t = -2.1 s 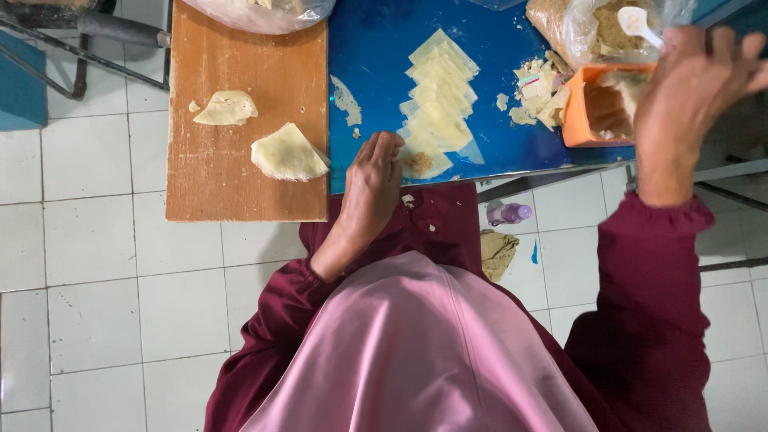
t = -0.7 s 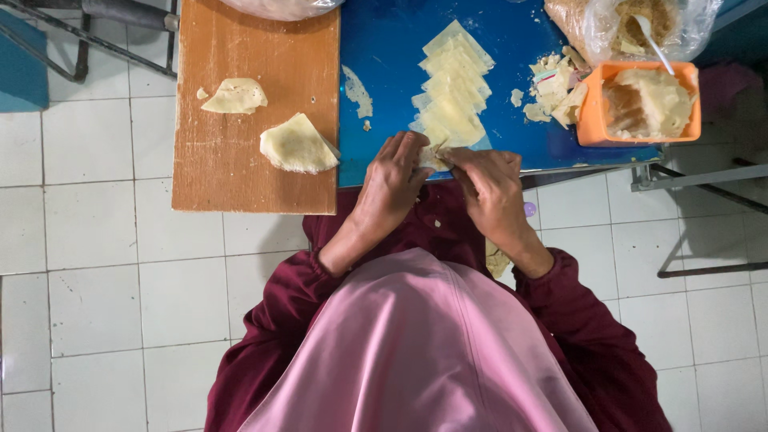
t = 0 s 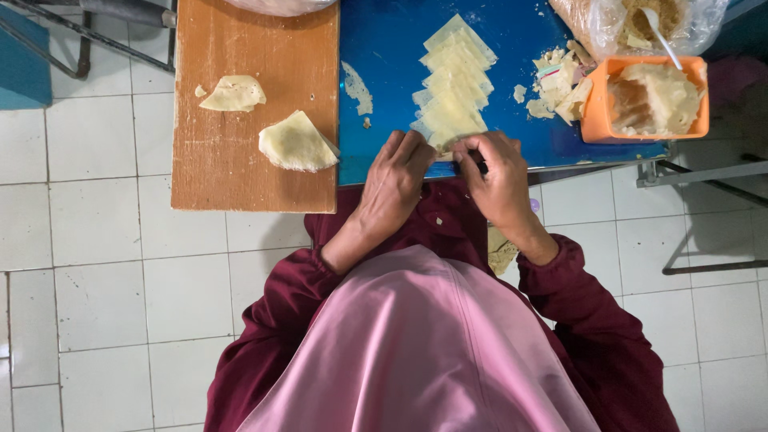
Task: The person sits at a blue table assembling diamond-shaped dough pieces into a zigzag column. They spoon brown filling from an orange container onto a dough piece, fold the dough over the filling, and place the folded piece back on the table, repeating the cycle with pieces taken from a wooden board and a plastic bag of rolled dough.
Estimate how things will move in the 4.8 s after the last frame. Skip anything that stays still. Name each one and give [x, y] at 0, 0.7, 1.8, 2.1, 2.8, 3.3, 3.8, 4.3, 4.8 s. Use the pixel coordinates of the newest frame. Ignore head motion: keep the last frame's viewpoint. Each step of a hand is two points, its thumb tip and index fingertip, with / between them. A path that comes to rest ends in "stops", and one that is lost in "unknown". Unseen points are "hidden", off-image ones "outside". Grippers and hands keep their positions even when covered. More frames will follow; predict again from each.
thin dough wrapper: [443, 152] [436, 157] [437, 156] [436, 156] [440, 136] [450, 101] [410, 102] [368, 104] [364, 85]
left hand: [422, 166]/[430, 153] [433, 170]/[432, 153] [422, 153]/[427, 148] [431, 165]/[430, 151] [426, 137]/[433, 129] [424, 124]/[427, 116] [428, 126]/[423, 110] [418, 122]/[419, 117] [363, 118]/[361, 76]
right hand: [455, 151]/[458, 149] [449, 160]/[446, 152] [441, 163]/[446, 153] [445, 158]/[447, 149] [464, 146]/[453, 136] [462, 98]/[467, 92] outside [665, 27]/[662, 20] [668, 25]/[658, 17]

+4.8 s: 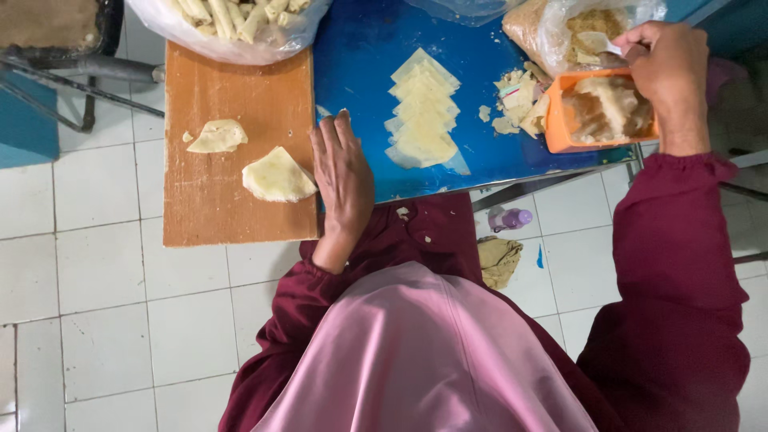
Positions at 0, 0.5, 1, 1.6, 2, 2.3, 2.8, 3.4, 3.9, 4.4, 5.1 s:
white plastic spoon: [607, 46] [620, 35] [463, 117] [436, 152] [626, 31] [606, 45] stops
thin dough wrapper: [344, 118] [327, 115] hidden hidden hidden hidden hidden hidden hidden hidden hidden
left hand: [346, 147]/[341, 109] [305, 141]/[315, 102] [297, 62]/[285, 22] [404, 162]/[391, 149] [399, 155]/[400, 143] [400, 152]/[399, 139] [397, 148]/[400, 134] [398, 148]/[400, 132] [411, 150]/[415, 128] [417, 156]/[421, 149] [414, 163]/[413, 147]
right hand: [624, 39]/[614, 32] [640, 36]/[632, 32] [481, 115]/[472, 110] [465, 156]/[455, 150] [650, 48]/[640, 36] [524, 107]/[519, 98] [451, 154]/[459, 146] [451, 150]/[462, 146] [448, 162]/[446, 151] [442, 146]/[446, 142] [434, 158]/[432, 146]

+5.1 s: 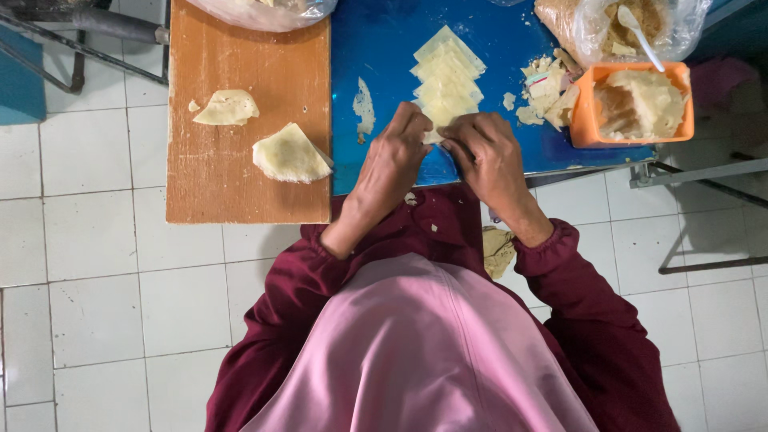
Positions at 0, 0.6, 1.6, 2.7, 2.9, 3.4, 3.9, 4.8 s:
white plastic spoon: [640, 36] [640, 36] [640, 36] [640, 36] [640, 36] [659, 20] [651, 28] [462, 126]
thin dough wrapper: [433, 137] [434, 130] [441, 104] hidden hidden hidden hidden hidden
left hand: [426, 148]/[427, 132] [426, 129]/[430, 125] [430, 160]/[439, 136] [453, 173]/[457, 135] [449, 171]/[456, 137] [443, 173]/[452, 140] [428, 151]/[433, 128] [416, 121]/[415, 120]
right hand: [446, 144]/[445, 132] [444, 133]/[446, 125] [478, 115]/[445, 76] outside [674, 21]/[663, 27] [674, 31]/[668, 28] [663, 30]/[657, 22] [481, 137]/[485, 136]

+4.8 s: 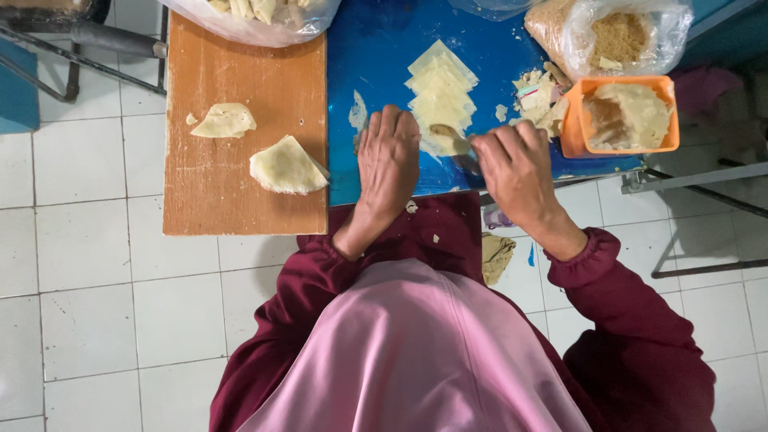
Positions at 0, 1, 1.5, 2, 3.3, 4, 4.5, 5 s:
white plastic spoon: [456, 137] [613, 45] stops
thin dough wrapper: [442, 140] [442, 140] [441, 142] [444, 132] [437, 126] [437, 103] hidden hidden
left hand: [411, 131]/[410, 130] [417, 143]/[416, 121] [424, 138]/[427, 118] [431, 139]/[430, 132] [418, 130]/[427, 113] [444, 165]/[446, 136] [456, 169]/[458, 138] [444, 170]/[450, 140]
right hand: [475, 147]/[479, 145] [468, 150]/[478, 142] [463, 148]/[460, 138] [455, 128]/[459, 126] [461, 145]/[447, 122] [450, 108]/[439, 76] outside [638, 45]/[641, 45]

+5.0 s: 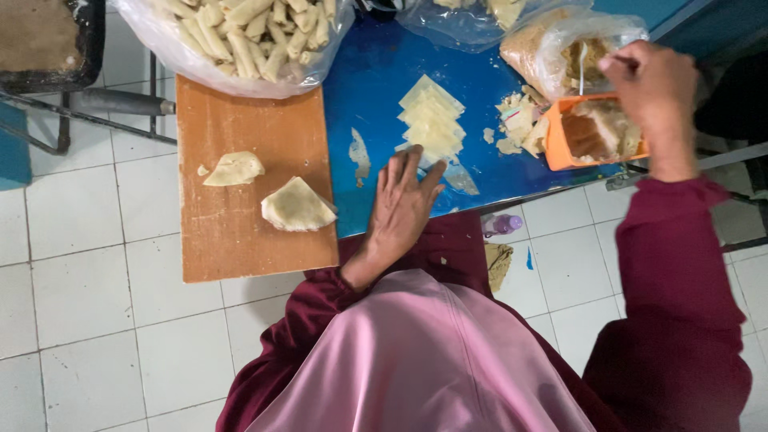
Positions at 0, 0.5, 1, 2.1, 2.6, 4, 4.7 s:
white plastic spoon: [582, 67] [605, 42] [600, 53] [465, 136] [442, 155] [603, 72] [603, 72]
left hand: [440, 189]/[442, 160] [434, 189]/[438, 162] [431, 185]/[435, 160] [411, 162]/[394, 148] [409, 159]/[408, 145] [429, 175]/[424, 149] [430, 177]/[427, 149]
right hand: [604, 59]/[606, 58] [613, 39]/[608, 34] [617, 63]/[609, 62] [483, 139]/[476, 130] [466, 169]/[457, 163] [452, 162]/[456, 149] [446, 169]/[443, 156]

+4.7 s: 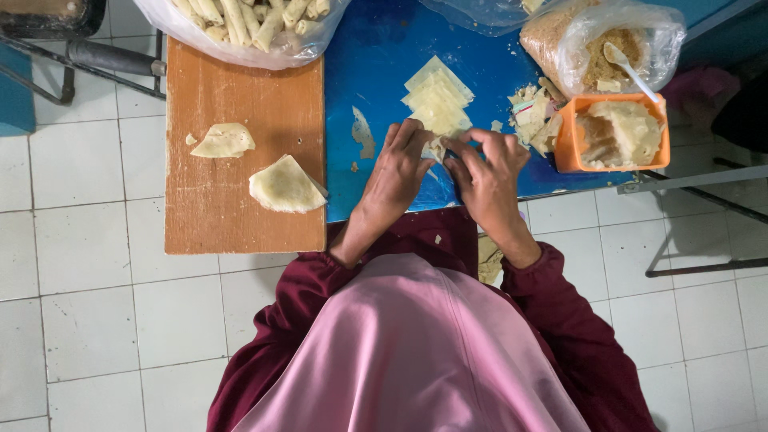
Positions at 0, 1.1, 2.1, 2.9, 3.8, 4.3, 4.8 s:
thin dough wrapper: [436, 148] [434, 138] [434, 118] [420, 17] hidden hidden hidden
left hand: [433, 165]/[432, 135] [427, 134]/[428, 132] [421, 149]/[429, 126] [435, 158]/[440, 132] [425, 164]/[435, 136] [420, 165]/[433, 136] [419, 155]/[423, 130]
right hand: [450, 158]/[449, 145] [438, 139]/[444, 130] [461, 135]/[450, 113] [451, 36]/[460, 26] [637, 80]/[639, 77] [639, 79]/[637, 71] [655, 74]/[653, 66]

